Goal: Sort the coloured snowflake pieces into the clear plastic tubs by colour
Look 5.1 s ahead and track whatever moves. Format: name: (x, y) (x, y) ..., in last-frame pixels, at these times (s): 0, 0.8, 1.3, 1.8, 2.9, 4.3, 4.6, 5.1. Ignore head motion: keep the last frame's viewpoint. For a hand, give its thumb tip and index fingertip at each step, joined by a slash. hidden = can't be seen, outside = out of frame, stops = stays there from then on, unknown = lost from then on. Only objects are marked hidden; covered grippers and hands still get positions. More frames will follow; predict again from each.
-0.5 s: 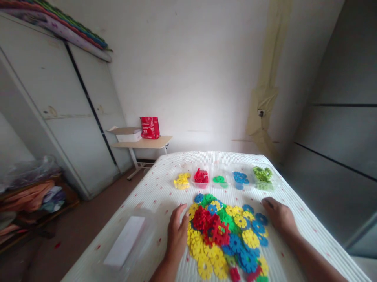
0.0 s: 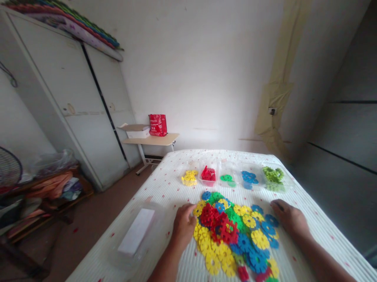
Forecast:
yellow snowflake pieces: (198, 210) (196, 211) (200, 205) (199, 205) (191, 176) hidden hidden hidden
left hand: (192, 217)/(196, 206) (192, 213)/(198, 206) (198, 208)/(203, 200) (197, 208)/(201, 202) (189, 201)/(192, 198) (188, 204)/(192, 203) stops
right hand: (273, 204)/(272, 208) (274, 205)/(272, 208) (273, 205)/(271, 207) (273, 206)/(271, 208) (273, 206)/(271, 209) (234, 229)/(224, 210) (238, 222)/(232, 207) (216, 233)/(218, 214)

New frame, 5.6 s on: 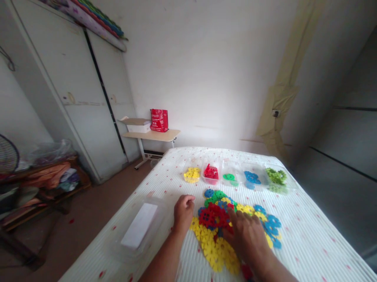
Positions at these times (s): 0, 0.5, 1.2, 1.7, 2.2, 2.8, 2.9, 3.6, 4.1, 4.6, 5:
bunch of red plastic pieces: (219, 215) (233, 212) (246, 204) (224, 178) (211, 171) (210, 172) (210, 172) hidden hidden hidden hidden
left hand: (191, 202)/(195, 199) (190, 201)/(195, 199) (195, 201)/(199, 199) (191, 198)/(194, 197) (190, 197)/(193, 197) (191, 198)/(193, 197) (190, 197)/(192, 197) (192, 199)/(194, 198) (191, 198)/(193, 198) (203, 209)/(206, 207) (203, 214)/(205, 212)
right hand: (230, 229)/(226, 212) (238, 219)/(231, 203) (243, 209)/(241, 196) (223, 182)/(221, 173) (210, 172)/(211, 164) (217, 173)/(211, 176) (218, 174)/(212, 177) (229, 206)/(227, 205) (226, 168)/(224, 165) (232, 205)/(225, 203) (214, 212)/(207, 208)

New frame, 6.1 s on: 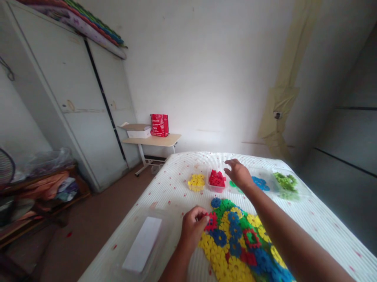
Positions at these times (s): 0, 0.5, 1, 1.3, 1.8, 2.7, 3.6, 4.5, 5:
red square window piece: (210, 222) (208, 214) (216, 178) hidden hidden hidden hidden hidden hidden
red square frame piece: (252, 238) (252, 238) (252, 238) (252, 238) (252, 238) (239, 199) hidden hidden hidden
red plastic block: (249, 259) (249, 259) (249, 259) (249, 259) (249, 259) (249, 259) (249, 259) (245, 215) (220, 175)
left hand: (207, 218)/(207, 218) (204, 211)/(204, 209) (212, 171)/(207, 168) (210, 176)/(206, 173) (200, 212)/(203, 210) (199, 211)/(201, 210) stops
right hand: (224, 171)/(225, 165) (283, 211)/(279, 211) (290, 216)/(284, 216) (288, 216)/(282, 216) (269, 228)/(260, 223) (237, 201)/(236, 199) (258, 220)/(253, 218) (245, 218)/(242, 217) (225, 176)/(225, 170)

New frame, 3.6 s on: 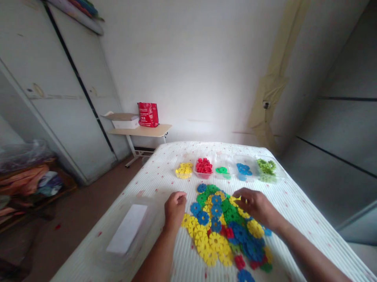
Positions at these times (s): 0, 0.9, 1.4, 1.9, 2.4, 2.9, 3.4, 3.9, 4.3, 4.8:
red plastic block: (227, 233) (227, 198) (206, 162) hidden hidden hidden hidden hidden hidden hidden
flat red plastic piece: hidden hidden (209, 235) (209, 234) (206, 232) (217, 194) (206, 162) hidden hidden hidden
right hand: (237, 201)/(233, 200) (226, 200)/(224, 200) (210, 163)/(211, 158) (216, 228)/(212, 239) (207, 225)/(209, 231) (222, 196)/(221, 198) (208, 163)/(209, 158) (246, 238)/(240, 240) (242, 264)/(242, 276) (260, 248)/(248, 245)

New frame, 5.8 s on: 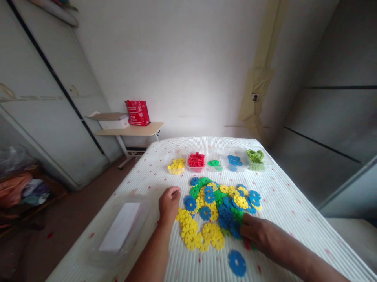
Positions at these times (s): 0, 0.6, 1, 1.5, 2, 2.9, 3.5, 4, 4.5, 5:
flat red plastic piece: (247, 243) (220, 186) (195, 155) hidden hidden hidden hidden hidden hidden hidden
pile of mixed snowflake pieces: (217, 213) (217, 213) (217, 213) (217, 213) (217, 213) (216, 204) (210, 203) stops
left hand: (177, 192)/(180, 190) (177, 191)/(180, 190) (178, 192)/(181, 191) (178, 192)/(181, 193) (182, 191)/(184, 189) (204, 192)/(204, 184) (186, 188)/(189, 191) (184, 188)/(186, 194) stops
right hand: (244, 230)/(248, 242) (220, 185)/(222, 190) (193, 151)/(193, 145) (225, 143)/(221, 144) (266, 184)/(262, 185) (231, 187)/(226, 181) (215, 178)/(210, 180) (213, 188)/(207, 182) (215, 193)/(210, 190) (219, 187)/(216, 187)

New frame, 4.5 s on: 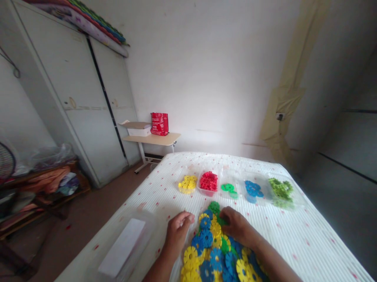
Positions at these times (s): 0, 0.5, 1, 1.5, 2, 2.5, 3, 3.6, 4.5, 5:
bunch of green snowflake pieces: (222, 220) (232, 224) (226, 243) (220, 245) (221, 244) (231, 229) (234, 186) (228, 185) stops
blue snowflake piece: hidden hidden hidden hidden hidden hidden hidden (236, 239) (237, 238) (249, 222)
left hand: (192, 216)/(195, 221) (192, 215)/(194, 221) (192, 216)/(194, 221) (192, 215)/(194, 221) (192, 216)/(194, 221) (192, 216)/(194, 221) (192, 216)/(195, 222) (193, 216)/(195, 221) (192, 216)/(195, 220) (201, 235)/(203, 226)
right hand: (227, 229)/(222, 222) (233, 224)/(230, 223) (231, 250)/(223, 241) (229, 252)/(215, 243) (228, 252)/(218, 247) (234, 234)/(232, 226) (238, 184)/(236, 181) (251, 216)/(247, 218) (240, 244)/(233, 231) (252, 227)/(251, 225)

